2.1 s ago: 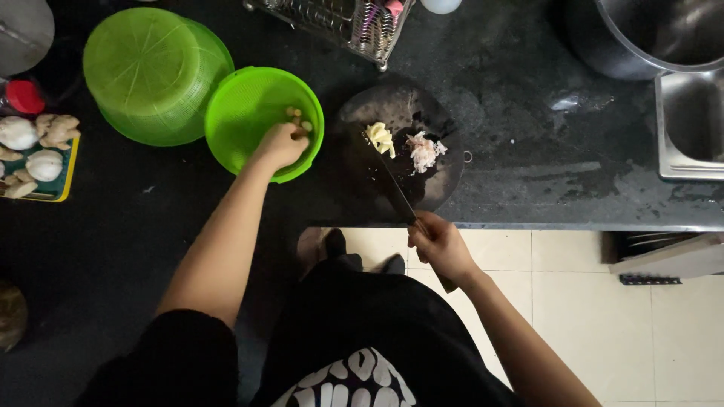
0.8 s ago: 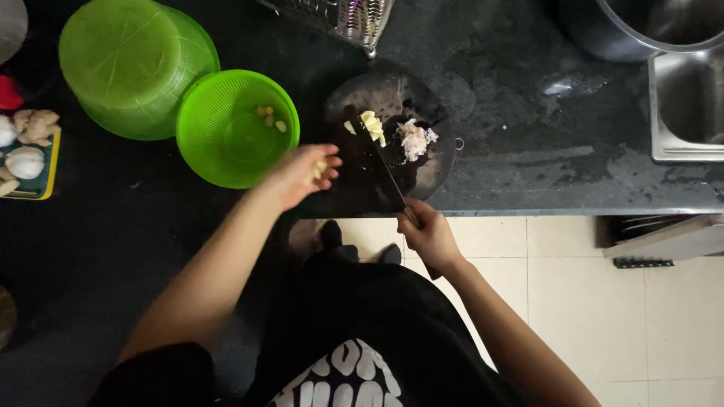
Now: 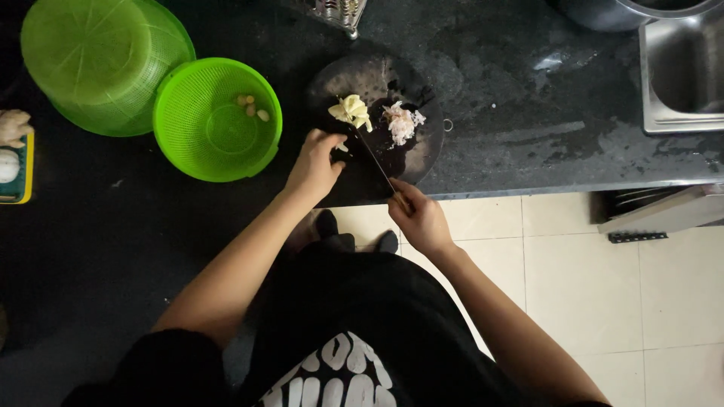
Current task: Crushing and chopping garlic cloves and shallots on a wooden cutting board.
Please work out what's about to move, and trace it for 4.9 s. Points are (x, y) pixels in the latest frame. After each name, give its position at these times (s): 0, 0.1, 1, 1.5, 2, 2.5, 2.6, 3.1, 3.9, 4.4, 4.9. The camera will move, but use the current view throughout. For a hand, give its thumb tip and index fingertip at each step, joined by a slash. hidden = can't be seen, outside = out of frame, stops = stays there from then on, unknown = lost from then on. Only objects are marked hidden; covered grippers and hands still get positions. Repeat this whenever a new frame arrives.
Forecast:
cleaver with wooden handle: (380, 170) (379, 170) (356, 159) (367, 166) (377, 175) (375, 172) (371, 158) (388, 157) (410, 153) (404, 157) (373, 173)
pile of crushed garlic: (352, 111) (352, 111) (352, 111) (352, 111) (352, 111) (352, 111) (352, 111) (352, 111) (362, 108) (363, 112) (366, 107)
peeled garlic clove: (340, 146) (341, 146) hidden hidden hidden hidden (350, 149) (357, 138) (368, 132) hidden hidden
left hand: (340, 163)/(342, 138) (333, 161)/(339, 136) (255, 131)/(254, 122) (353, 66)/(323, 15) (427, 85)/(389, 35) (353, 96)/(322, 69) (328, 112)/(323, 92) (355, 146)/(350, 136) (364, 129)/(366, 128) (364, 132)/(362, 131) (256, 123)/(254, 117)
right hand: (389, 208)/(391, 186) (390, 208)/(391, 184) (375, 199)/(375, 174) (376, 200)/(375, 175) (379, 209)/(376, 184) (383, 208)/(382, 181) (387, 201)/(387, 180) (400, 192)/(402, 172) (415, 182)/(417, 169) (411, 186)/(414, 172) (390, 204)/(391, 183)

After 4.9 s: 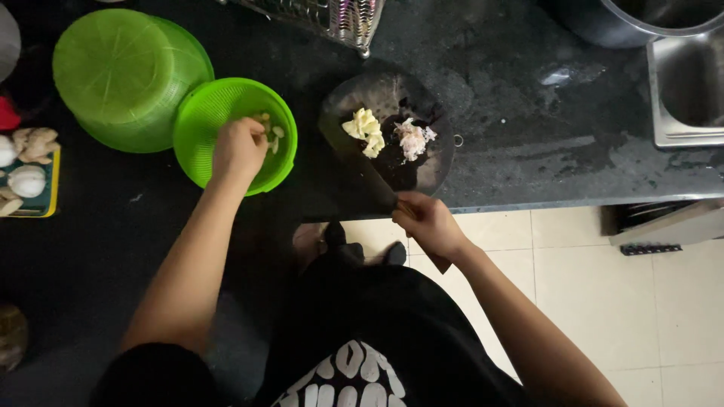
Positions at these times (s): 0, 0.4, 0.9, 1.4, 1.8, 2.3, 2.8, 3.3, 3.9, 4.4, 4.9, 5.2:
cleaver with wooden handle: (377, 188) (388, 182) (385, 177) (384, 175) (375, 172) (372, 172) (368, 177) (380, 186) (384, 185) (390, 177) (385, 179) (373, 200)
few peeled garlic cloves: (274, 145) (268, 146) (268, 153) (314, 147) (346, 171) (342, 170) (357, 172) stops
peeled garlic clove: (278, 131) (278, 131) (278, 131) (278, 131) (278, 131) (278, 131) (278, 131) (278, 131) (278, 131) (278, 131) (278, 131) (270, 143)
left hand: (264, 140)/(262, 134) (271, 155)/(266, 147) (267, 156)/(267, 152) (311, 159)/(310, 145) (339, 177)/(345, 163) (346, 177)/(339, 159) (327, 154)/(319, 128) (410, 100)/(371, 55) (403, 122)/(372, 83) (305, 97)/(304, 76) (275, 150)/(276, 140) (272, 144)/(268, 144)
right hand: (394, 218)/(395, 197) (397, 212)/(397, 191) (393, 212)/(395, 190) (389, 211)/(393, 190) (388, 217)/(388, 190) (385, 218)/(387, 191) (382, 216)/(380, 191) (382, 216)/(381, 191) (389, 215)/(384, 192) (405, 208)/(404, 189) (412, 212)/(409, 193) (413, 231)/(410, 215)

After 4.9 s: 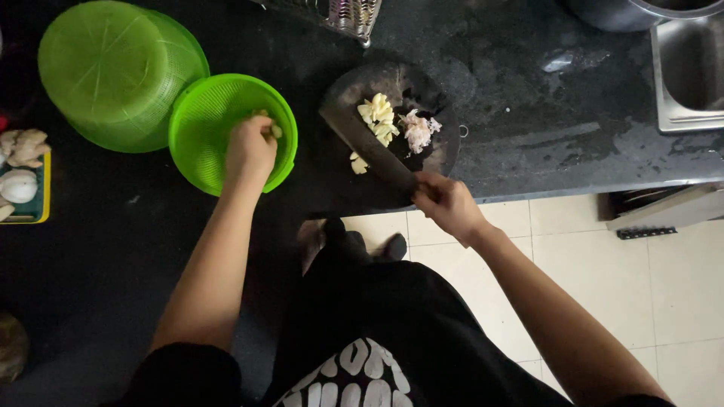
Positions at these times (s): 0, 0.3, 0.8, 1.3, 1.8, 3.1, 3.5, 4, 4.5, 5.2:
cleaver with wooden handle: (387, 167) (375, 189) (401, 154) (380, 163) (391, 175) (431, 146) (418, 144) (407, 151) (399, 151) (400, 145)
few peeled garlic cloves: (359, 163) (359, 163) (368, 127) hidden hidden hidden hidden hidden hidden hidden
peeled garlic clove: (276, 131) (268, 133) (352, 148) hidden hidden (364, 150) hidden hidden hidden hidden
left hand: (274, 139)/(275, 129) (271, 133)/(267, 134) (355, 148)/(341, 147) (357, 26)/outside (432, 87)/(393, 39) (359, 158)/(358, 148) (383, 114)/(382, 85) (379, 132)/(375, 108) (361, 134)/(363, 113) (357, 114)/(356, 93)
right hand: (415, 200)/(412, 181) (416, 220)/(413, 203) (418, 192)/(418, 173) (400, 205)/(397, 178) (400, 207)/(395, 182) (430, 187)/(435, 166) (416, 181)/(424, 158) (411, 204)/(416, 176) (405, 189)/(412, 172) (406, 179)/(417, 165)

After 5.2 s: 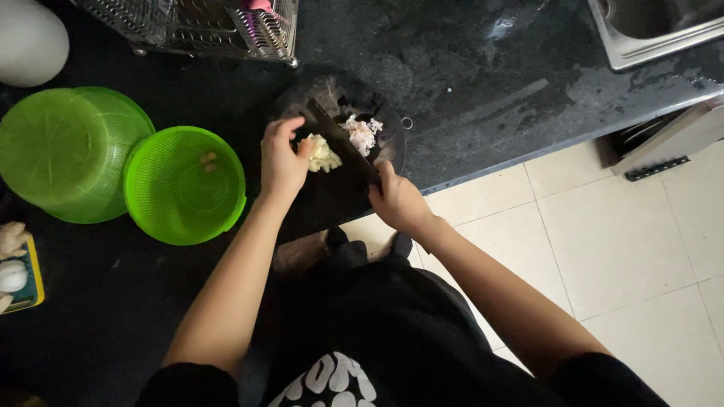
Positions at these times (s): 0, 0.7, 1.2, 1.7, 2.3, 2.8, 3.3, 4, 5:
cleaver with wooden handle: (358, 161) (353, 163) (349, 163) (347, 161) (354, 159) (348, 157) (347, 156) (339, 155) (336, 155)
pile of crushed garlic: (321, 154) (326, 157) (328, 160) (339, 163) (337, 155) (340, 158) (340, 154) (335, 147) (336, 144)
left hand: (307, 142)/(300, 123) (320, 154)/(311, 135) (318, 143)/(313, 138) (326, 163)/(324, 156) (334, 162)/(330, 158) (326, 155)/(326, 159) stops
right hand: (372, 192)/(380, 175) (376, 194)/(373, 175) (376, 195)/(370, 175) (376, 194)/(370, 172) (375, 188)/(370, 166) (381, 190)/(371, 171) (382, 186)/(372, 171) (370, 177)/(365, 169) (367, 172)/(361, 167)

